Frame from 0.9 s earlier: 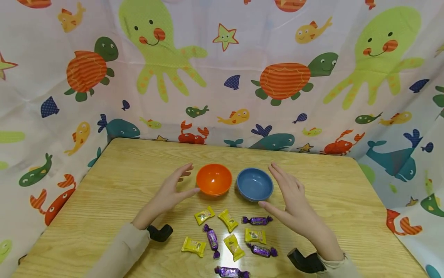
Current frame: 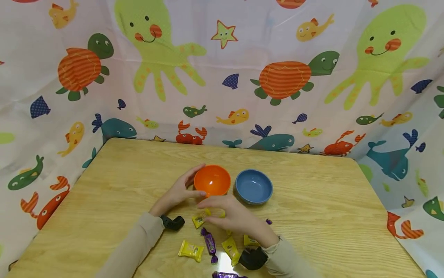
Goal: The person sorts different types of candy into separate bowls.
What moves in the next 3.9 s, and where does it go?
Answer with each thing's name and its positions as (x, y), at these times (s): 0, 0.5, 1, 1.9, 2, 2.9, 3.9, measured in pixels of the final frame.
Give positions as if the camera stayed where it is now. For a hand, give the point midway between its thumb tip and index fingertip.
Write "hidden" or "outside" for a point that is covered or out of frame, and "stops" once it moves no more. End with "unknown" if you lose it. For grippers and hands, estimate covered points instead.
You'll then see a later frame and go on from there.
yellow wrapped candy: (201, 219) (200, 221) (200, 222) (209, 186) (211, 181) (210, 183) (213, 184)
right hand: (203, 213) (200, 224) (203, 221) (211, 189) (213, 184) (212, 182) (217, 183)

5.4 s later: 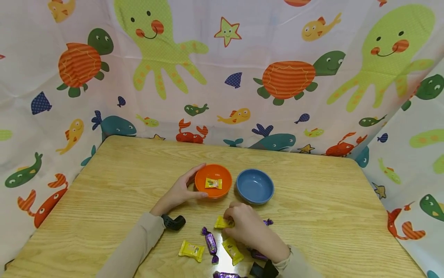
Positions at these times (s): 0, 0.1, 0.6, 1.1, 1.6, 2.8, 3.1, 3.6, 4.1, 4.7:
yellow wrapped candy: (223, 222) (222, 221) (219, 201) (213, 182) (210, 187) stops
right hand: (226, 224) (225, 223) (222, 203) (215, 182) (215, 188) (212, 184) (210, 191) (194, 229) (193, 251) (193, 252)

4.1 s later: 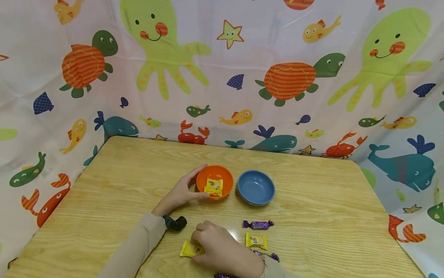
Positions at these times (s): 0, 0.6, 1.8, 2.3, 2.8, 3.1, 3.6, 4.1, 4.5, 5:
yellow wrapped candy: (191, 249) (191, 250) (195, 214) (210, 177) (213, 178) (213, 181) stops
right hand: (195, 251) (195, 252) (195, 214) (209, 178) (214, 179) (215, 181) (216, 181) (216, 179) (219, 184) (227, 214)

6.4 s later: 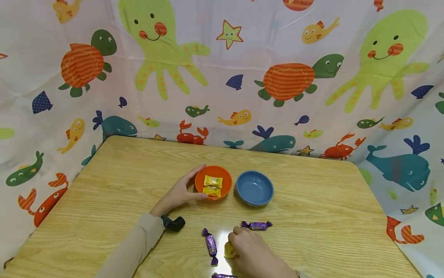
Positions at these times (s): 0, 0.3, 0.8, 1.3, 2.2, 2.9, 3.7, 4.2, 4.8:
yellow wrapped candy: (230, 250) (228, 248) (228, 232) (228, 206) (210, 183) stops
right hand: (236, 253) (236, 248) (232, 232) (227, 206) (214, 185) (214, 183) (243, 202) (255, 240) (256, 244)

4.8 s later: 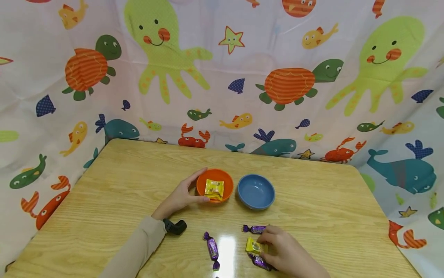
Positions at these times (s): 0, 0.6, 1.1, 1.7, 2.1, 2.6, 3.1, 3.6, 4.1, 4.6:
yellow wrapped candy: (255, 246) (256, 245) (255, 239) (239, 205) (221, 186) (212, 182) stops
right hand: (258, 247) (260, 246) (259, 241) (242, 207) (227, 189) (218, 182) (219, 184) (222, 192) (213, 238) (213, 250)

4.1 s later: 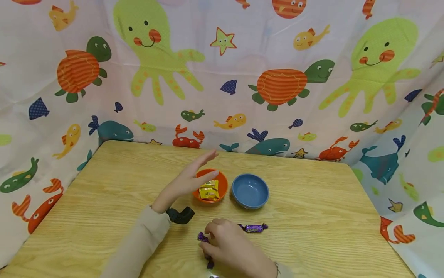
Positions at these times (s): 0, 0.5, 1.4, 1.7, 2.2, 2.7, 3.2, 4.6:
purple twist-wrapped candy: (206, 246) (208, 255) (211, 273) (222, 255) (245, 198) (249, 185) (245, 189) (247, 190)
left hand: (220, 161) (239, 172) (244, 175) (250, 182) (246, 187) (241, 186) (240, 187) unknown
right hand: (206, 239) (206, 250) (212, 272) (224, 256) (246, 199) (250, 184) (248, 188) (255, 229)

